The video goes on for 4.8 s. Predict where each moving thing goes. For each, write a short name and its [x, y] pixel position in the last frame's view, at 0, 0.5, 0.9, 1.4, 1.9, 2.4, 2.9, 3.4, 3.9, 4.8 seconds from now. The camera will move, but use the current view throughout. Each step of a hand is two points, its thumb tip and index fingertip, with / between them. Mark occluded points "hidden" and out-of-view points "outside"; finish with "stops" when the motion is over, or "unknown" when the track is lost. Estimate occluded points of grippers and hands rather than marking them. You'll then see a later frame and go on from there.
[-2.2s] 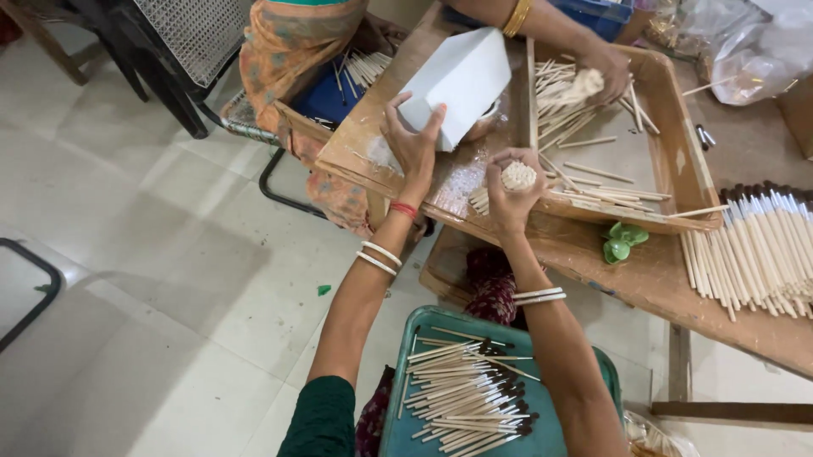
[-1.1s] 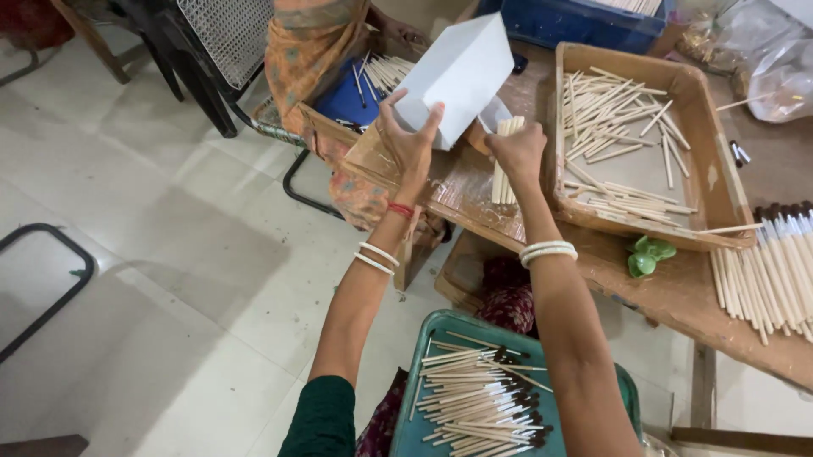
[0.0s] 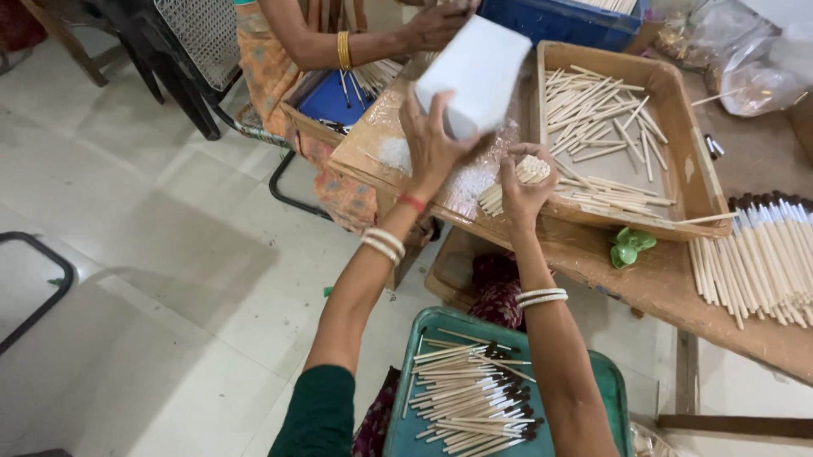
white cardboard box: [473, 76] [472, 128] [472, 128] hidden hidden hidden hidden hidden hidden hidden
bundle of wooden sticks: [518, 182] [514, 238] [461, 374] [461, 424] [468, 443] [470, 443] [485, 429] [497, 440] [484, 419] outside
left hand: [481, 130]/[450, 91] [425, 226]/[415, 217] [450, 370]/[461, 381] [462, 433]/[470, 438] outside/[482, 449] outside/[479, 447] outside/[497, 439] outside/[509, 449] [471, 434]/[486, 406] outside
right hand: [506, 155]/[511, 150] [507, 206]/[516, 197] [437, 427]/[434, 425] outside/[472, 447] [568, 406]/[573, 387] outside [567, 448]/[572, 441] [562, 455]/[565, 447] [567, 443]/[570, 429] outside/[577, 455]

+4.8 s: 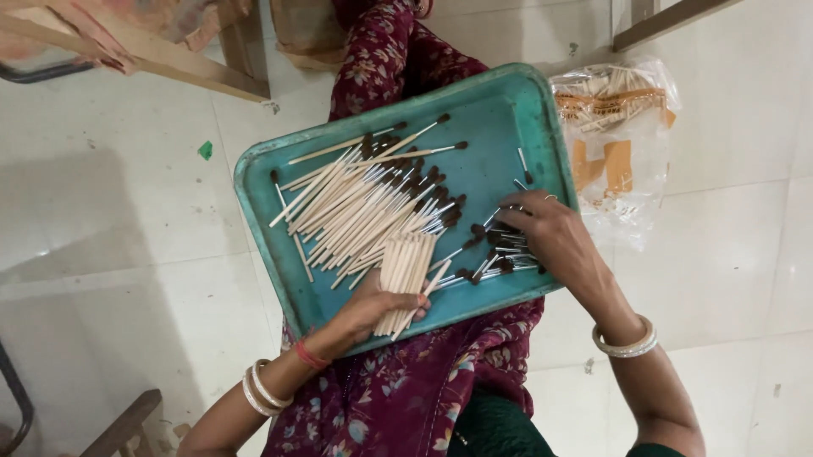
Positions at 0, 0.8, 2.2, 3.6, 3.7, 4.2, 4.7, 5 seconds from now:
bundle of wooden sticks: [404, 279] [406, 257] [421, 257] [414, 258] [412, 259] [426, 272] [382, 237] [400, 258]
brush tip with metal ferrule: hidden hidden hidden [503, 228] [505, 230] [478, 237] hidden hidden
left hand: [421, 300]/[424, 282] [429, 274]/[428, 264] [442, 284]/[441, 262] [435, 279]/[435, 258] [434, 278]/[434, 259] [419, 283]/[419, 254] [410, 258]/[404, 243] [427, 276]/[425, 258]
right hand: [527, 222]/[501, 208] [499, 233]/[501, 224] [504, 243]/[507, 243] [506, 227]/[498, 218] [504, 230]/[498, 221] [480, 230]/[477, 224] [505, 215]/[501, 210] [501, 232]/[500, 222]

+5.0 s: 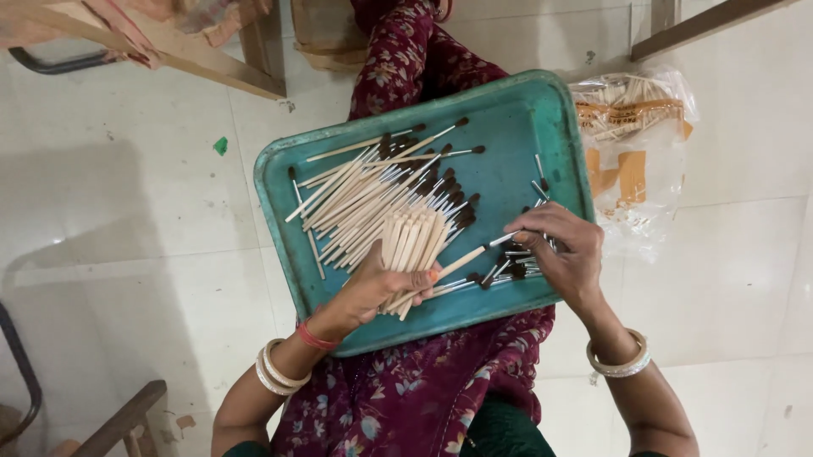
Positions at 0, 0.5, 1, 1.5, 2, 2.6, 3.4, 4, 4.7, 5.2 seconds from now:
bundle of wooden sticks: [410, 256] [415, 254] [433, 275] [406, 269] [408, 269] [409, 259] [410, 256] [417, 254] stops
brush tip with metal ferrule: [507, 237] [504, 240] [484, 239] hidden hidden hidden hidden hidden hidden hidden
brush tip with metal ferrule: hidden hidden hidden hidden [504, 219] [492, 241] hidden hidden hidden hidden
brush tip with metal ferrule: hidden hidden hidden hidden hidden hidden hidden [525, 234] [500, 241] [500, 245]
left hand: [436, 276]/[434, 258] [439, 277]/[437, 255] [435, 278]/[432, 262] [419, 287]/[409, 255] [429, 294]/[428, 276] [435, 284]/[434, 269] [425, 277]/[427, 258] [440, 275]/[439, 266] [440, 278]/[435, 265] [441, 278]/[433, 254]
right hand: [511, 234]/[511, 224] [509, 235]/[508, 228] [496, 230]/[489, 228] [532, 188]/[539, 185] [511, 219]/[512, 208] [496, 235]/[492, 230] [527, 245]/[513, 232] [528, 225]/[524, 216] [510, 241]/[500, 233] [504, 238]/[498, 232]

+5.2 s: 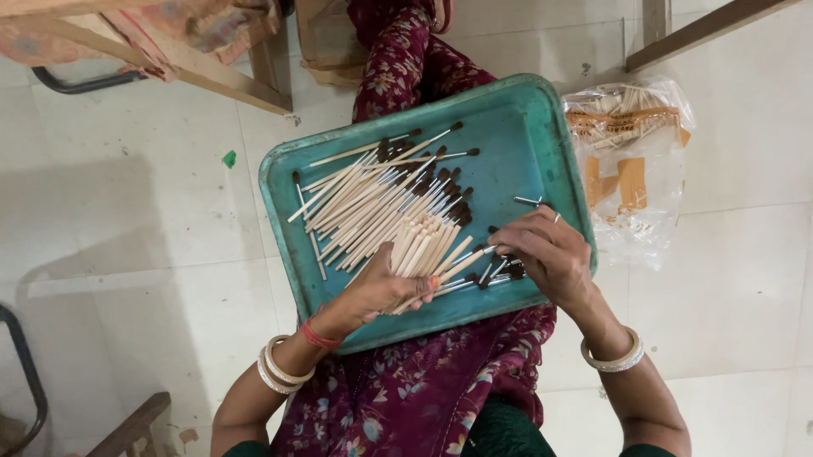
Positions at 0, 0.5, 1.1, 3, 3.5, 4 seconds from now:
bundle of wooden sticks: [419, 258] [424, 261] [406, 256] hidden hidden [407, 216]
brush tip with metal ferrule: [497, 246] [469, 225] hidden hidden hidden hidden
left hand: [440, 280]/[433, 258] [417, 273]/[414, 251] [431, 273]/[430, 260] [382, 265]/[380, 264] unknown
right hand: [501, 240]/[495, 234] [485, 240]/[479, 216] [509, 233]/[507, 222] unknown

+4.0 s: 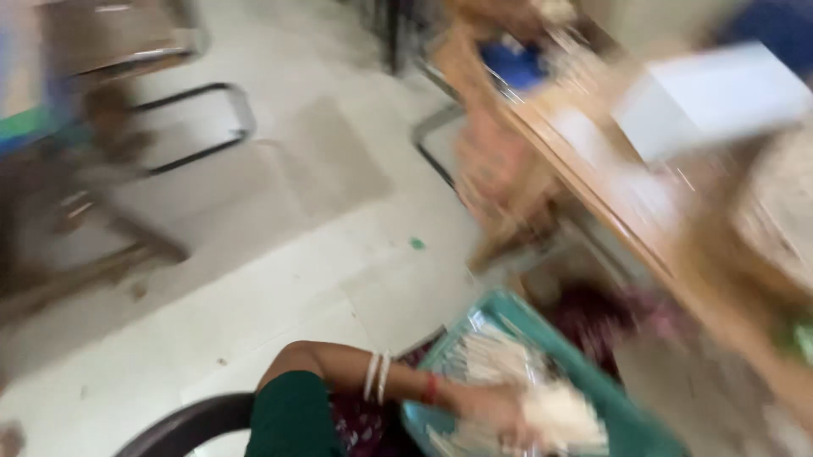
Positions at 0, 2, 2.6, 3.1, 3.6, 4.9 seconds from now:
bundle of wooden sticks: [556, 416] [547, 247] [444, 282] [474, 254] [563, 371] [583, 404]
brush tip with metal ferrule: hidden hidden hidden [652, 456] [691, 403] hidden
left hand: [526, 413]/[535, 426] [552, 260]/[560, 245] [466, 276]/[456, 265] [501, 288]/[501, 280] [573, 407]/[582, 402] [557, 416]/[566, 398]

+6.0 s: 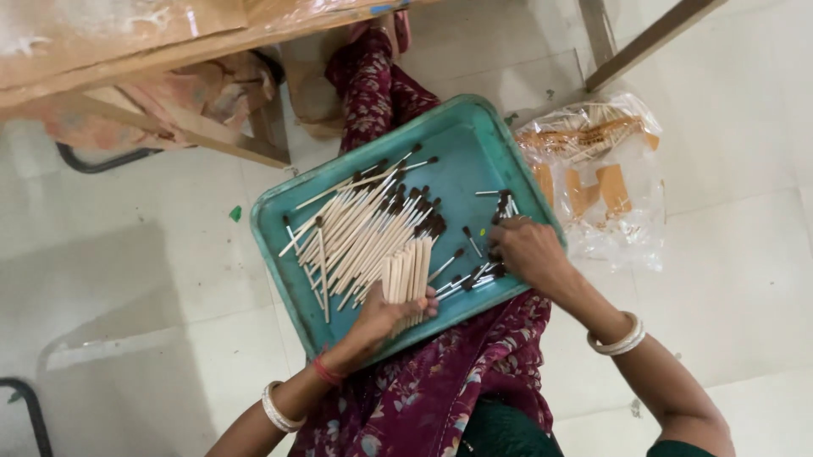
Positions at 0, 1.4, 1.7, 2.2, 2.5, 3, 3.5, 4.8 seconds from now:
bundle of wooden sticks: [408, 277] [396, 265] [414, 277] [363, 245] [374, 258] [384, 260] [350, 250] [408, 272]
brush tip with metal ferrule: hidden [481, 221] [463, 217] hidden hidden hidden hidden hidden
brush tip with metal ferrule: hidden hidden hidden hidden [482, 214] [460, 238] hidden hidden
left hand: [424, 299]/[424, 284] [413, 283]/[423, 281] [409, 287]/[406, 261] [374, 263]/[373, 243] [399, 274]/[405, 266] [406, 278]/[410, 269] [379, 266]/[382, 257] [425, 292]/[424, 291]
right hand: [498, 248]/[497, 242] [492, 208]/[493, 202] [470, 209]/[472, 204] [494, 199]/[490, 191] [483, 214]/[475, 208] [460, 232]/[453, 227] [519, 200]/[511, 196] [486, 231]/[479, 222]

